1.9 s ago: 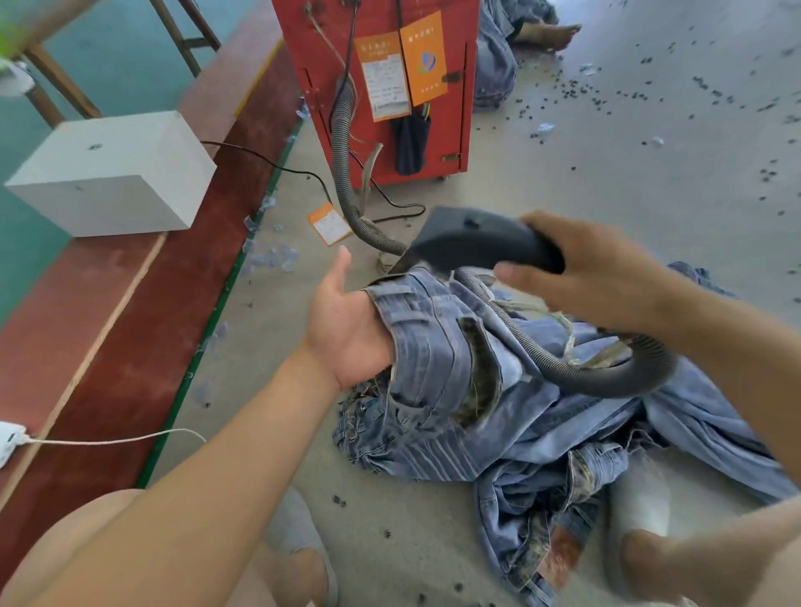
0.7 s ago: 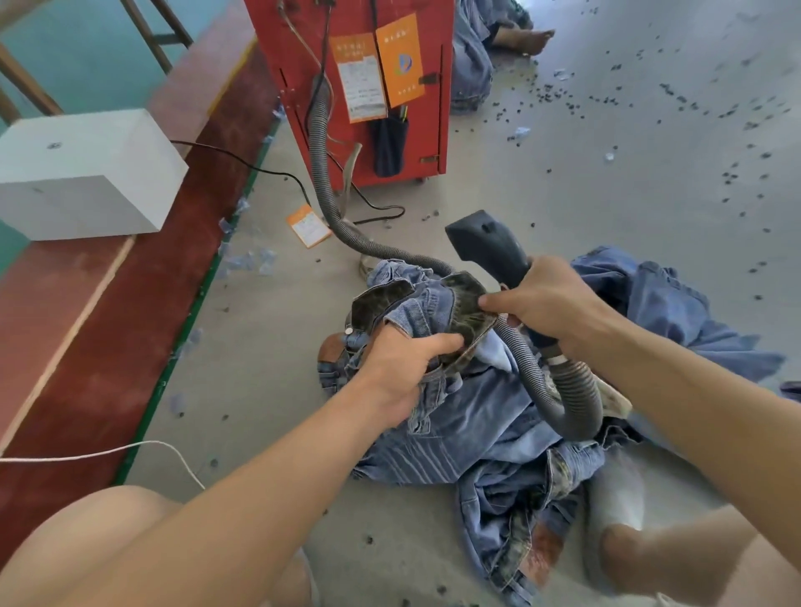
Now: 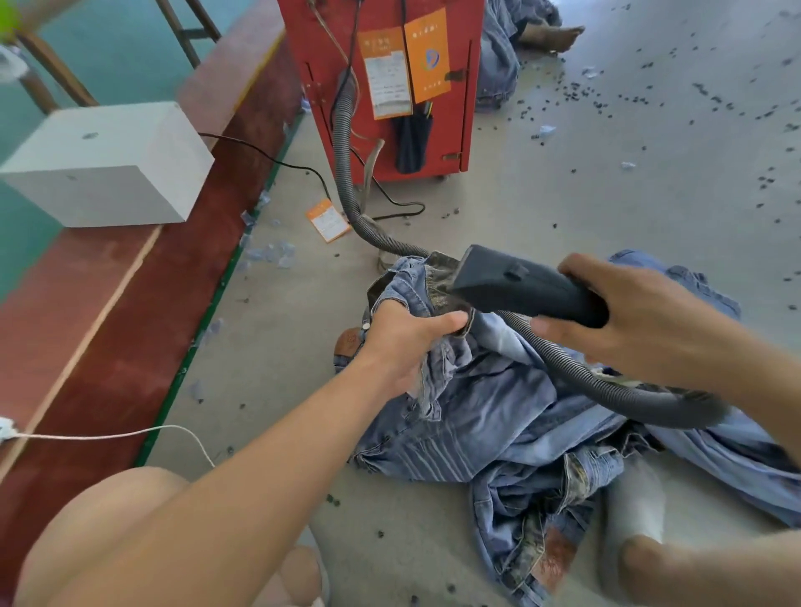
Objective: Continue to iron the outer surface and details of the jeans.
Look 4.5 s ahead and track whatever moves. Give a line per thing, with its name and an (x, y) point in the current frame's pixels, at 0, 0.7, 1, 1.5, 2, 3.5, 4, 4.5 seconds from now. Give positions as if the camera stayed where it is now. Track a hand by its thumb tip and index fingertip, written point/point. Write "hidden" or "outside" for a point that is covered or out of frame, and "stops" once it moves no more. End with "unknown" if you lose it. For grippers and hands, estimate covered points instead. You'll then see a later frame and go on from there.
dark handheld nozzle with ribbed hose: (532, 289) (522, 268) (514, 284) (523, 286) (524, 273) (510, 288) (476, 326) (479, 344)
blue jeans with camouflage pocket flaps: (476, 344) (489, 334) (483, 342) (487, 345) (493, 346) (484, 346) (462, 362) (450, 305)
left hand: (462, 323)/(452, 319) (460, 329)/(450, 319) (464, 321)/(454, 300) (465, 330)/(461, 296) (451, 362)/(459, 321) (412, 308)/(453, 300) (368, 263)/(446, 289) (379, 259)/(430, 279)
right hand: (536, 322)/(561, 305) (517, 285)/(549, 294) (517, 304)/(547, 307) (519, 305)/(549, 308) (514, 287)/(532, 301) (501, 307)/(537, 328) (475, 345)/(489, 341) (488, 364)/(491, 350)

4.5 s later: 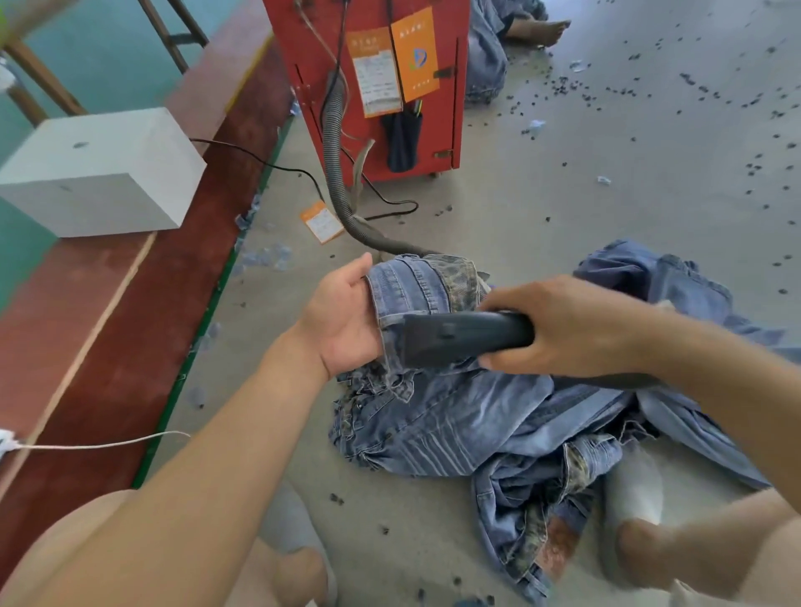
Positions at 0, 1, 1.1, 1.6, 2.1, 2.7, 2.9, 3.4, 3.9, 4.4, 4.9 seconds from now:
dark handheld nozzle with ribbed hose: (473, 337) (471, 317) (458, 308) (464, 253) (483, 258) (432, 295) (458, 269) (467, 298) (454, 295) (483, 269) (476, 270)
blue jeans with camouflage pocket flaps: (444, 300) (439, 350) (442, 348) (457, 329) (473, 352) (462, 373) (469, 361) (474, 383) (458, 375) (465, 355) (465, 355)
left hand: (372, 257)/(424, 276) (384, 295)/(409, 279) (388, 297)/(410, 286) (356, 259)/(405, 277) (408, 322)/(407, 324) (448, 354)/(403, 333) (409, 374)/(405, 340) (445, 373)/(444, 359) (414, 374)/(417, 333) (401, 341)/(366, 316) (414, 317)/(422, 319)
right hand: (483, 356)/(485, 342) (479, 341)/(468, 308) (472, 333)/(458, 300) (469, 286)/(477, 267) (455, 302)/(475, 304) (430, 345)/(440, 335) (455, 318)/(467, 305) (442, 344)/(467, 331) (438, 341)/(458, 325) (467, 318)/(477, 301) (466, 321)/(477, 301)

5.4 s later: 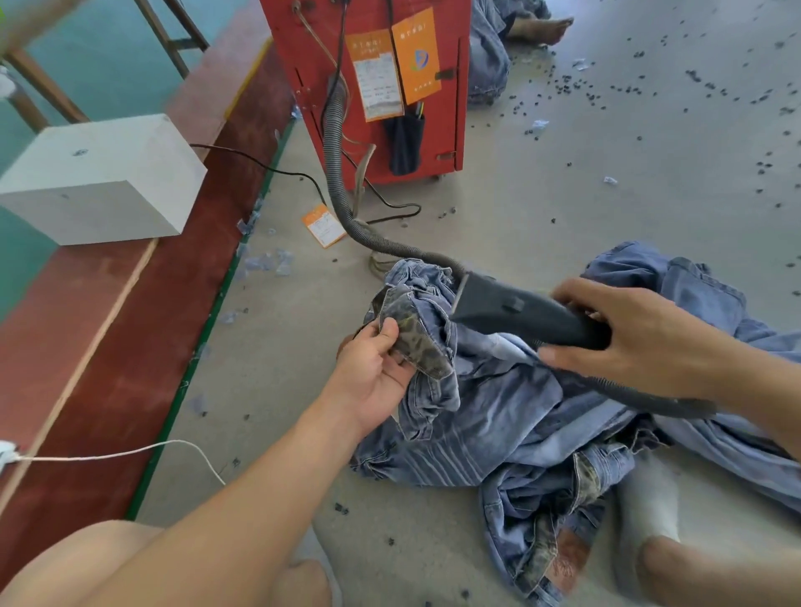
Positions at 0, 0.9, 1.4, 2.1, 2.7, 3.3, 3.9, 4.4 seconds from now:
dark handheld nozzle with ribbed hose: (532, 318) (528, 290) (534, 288) (529, 309) (505, 315) (540, 281) (499, 303) (510, 280)
blue jeans with camouflage pocket flaps: (476, 357) (493, 349) (492, 350) (491, 367) (492, 366) (496, 359) (490, 359) (491, 351)
left hand: (396, 321)/(412, 312) (424, 320)/(444, 305) (426, 334)/(445, 311) (433, 356)/(432, 342) (434, 356)/(427, 339) (438, 368)/(430, 351) (424, 348)/(424, 328) (422, 341)/(446, 317)
right hand: (541, 351)/(540, 317) (525, 312)/(545, 318) (534, 306)/(558, 319) (532, 324)/(556, 335) (506, 333)/(527, 335) (533, 295)/(558, 308) (498, 322)/(524, 334) (499, 300)/(533, 325)

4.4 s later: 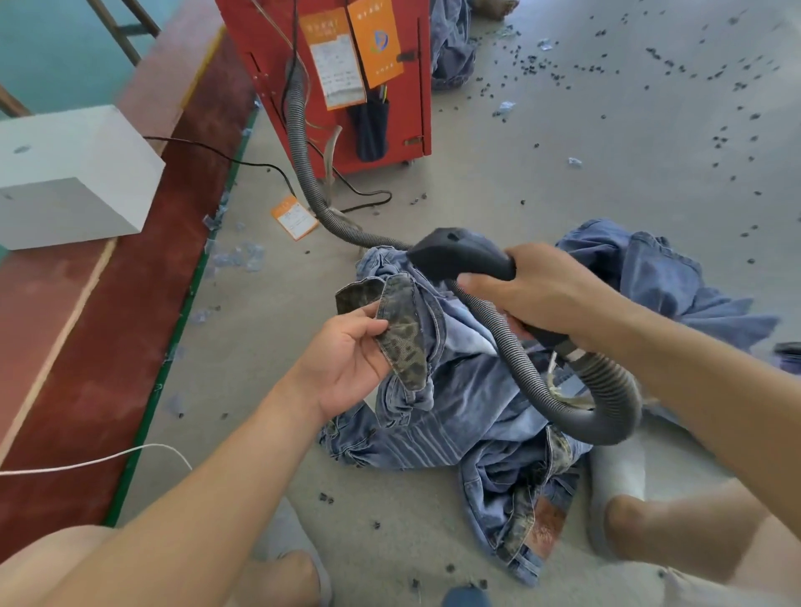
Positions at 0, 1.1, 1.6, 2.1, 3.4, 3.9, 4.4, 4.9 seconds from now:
dark handheld nozzle with ribbed hose: (469, 260) (442, 255) (488, 221) (490, 241) (499, 206) (445, 236) (448, 287) (485, 304)
blue jeans with camouflage pocket flaps: (457, 332) (442, 354) (447, 312) (450, 328) (447, 315) (443, 315) (440, 337) (449, 357)
left hand: (388, 327)/(412, 302) (396, 288)/(442, 272) (437, 346)/(430, 365) (435, 307)/(454, 337) (321, 265)/(387, 284) (313, 250)/(406, 267) (313, 281)/(397, 289) (386, 403)/(394, 387)
right hand: (459, 280)/(495, 303) (399, 284)/(431, 286) (458, 259)/(469, 257) (463, 284)/(475, 283) (492, 244)/(515, 230) (452, 275)/(460, 257) (461, 320)/(451, 296) (504, 328)/(480, 306)

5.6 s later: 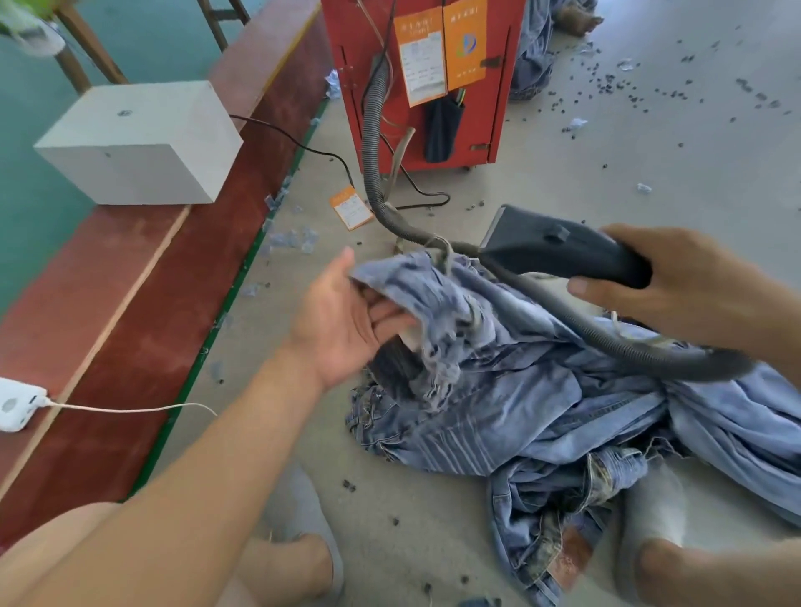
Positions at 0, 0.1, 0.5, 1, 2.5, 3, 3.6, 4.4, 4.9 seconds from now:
dark handheld nozzle with ribbed hose: (566, 249) (570, 245) (568, 285) (502, 319) (571, 286) (573, 301) (532, 316) (562, 250) (544, 309)
blue jeans with camouflage pocket flaps: (507, 319) (512, 315) (509, 323) (490, 354) (517, 334) (513, 341) (514, 353) (520, 328) (499, 343)
left hand: (360, 252)/(403, 268) (381, 250)/(411, 269) (406, 260)/(430, 263) (410, 274)/(442, 278) (445, 273)/(460, 273) (455, 302)/(457, 278) (452, 297)/(465, 285) (419, 288)/(431, 256) (440, 326)/(441, 335)
right hand: (571, 286)/(576, 275) (574, 285)/(575, 269) (576, 315)/(566, 289) (513, 342)/(497, 306) (582, 311)/(580, 300) (591, 324)/(581, 310) (549, 337)/(535, 313) (566, 271)/(580, 257) (555, 327)/(549, 299)

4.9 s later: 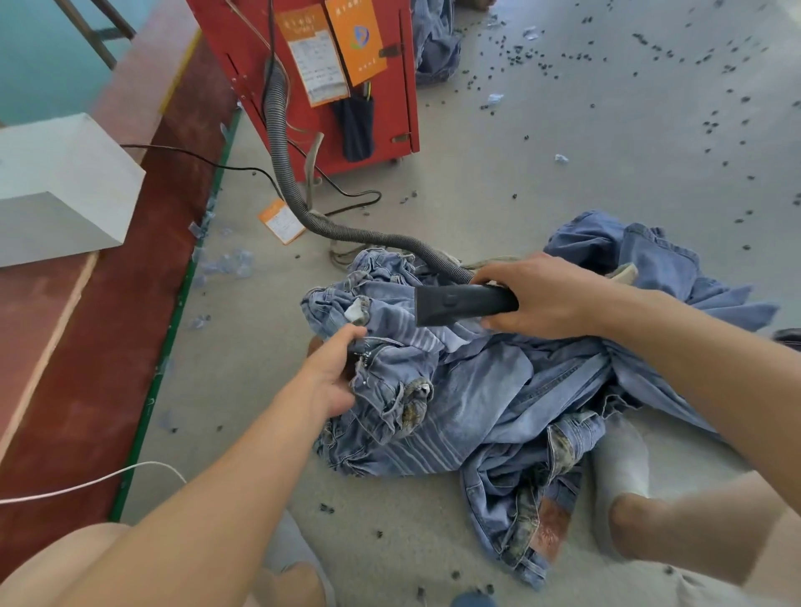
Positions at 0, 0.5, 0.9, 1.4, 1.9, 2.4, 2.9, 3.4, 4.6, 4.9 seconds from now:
dark handheld nozzle with ribbed hose: (468, 302) (479, 269) (489, 290) (487, 310) (478, 310) (475, 286) (462, 265) (437, 286) (451, 283) (451, 229)
blue jeans with camouflage pocket flaps: (438, 340) (449, 330) (438, 329) (424, 344) (429, 343) (443, 332) (441, 323) (441, 330) (438, 329) (452, 327)
left hand: (376, 335)/(380, 343) (376, 368)/(386, 346) (337, 338)/(334, 310) (351, 343)/(363, 337) (357, 333)/(379, 322) (350, 332)/(385, 316) (360, 331)/(388, 316) (360, 327)/(396, 312) (351, 325)/(378, 314) (383, 318)/(412, 310)
right hand: (481, 318)/(473, 291) (486, 288)/(505, 270) (508, 303)/(508, 286) (506, 325)/(504, 303) (496, 323)/(492, 302) (494, 303)/(485, 283) (478, 286)/(472, 261) (453, 303)/(446, 276) (463, 302)/(459, 271) (440, 292)/(463, 274)

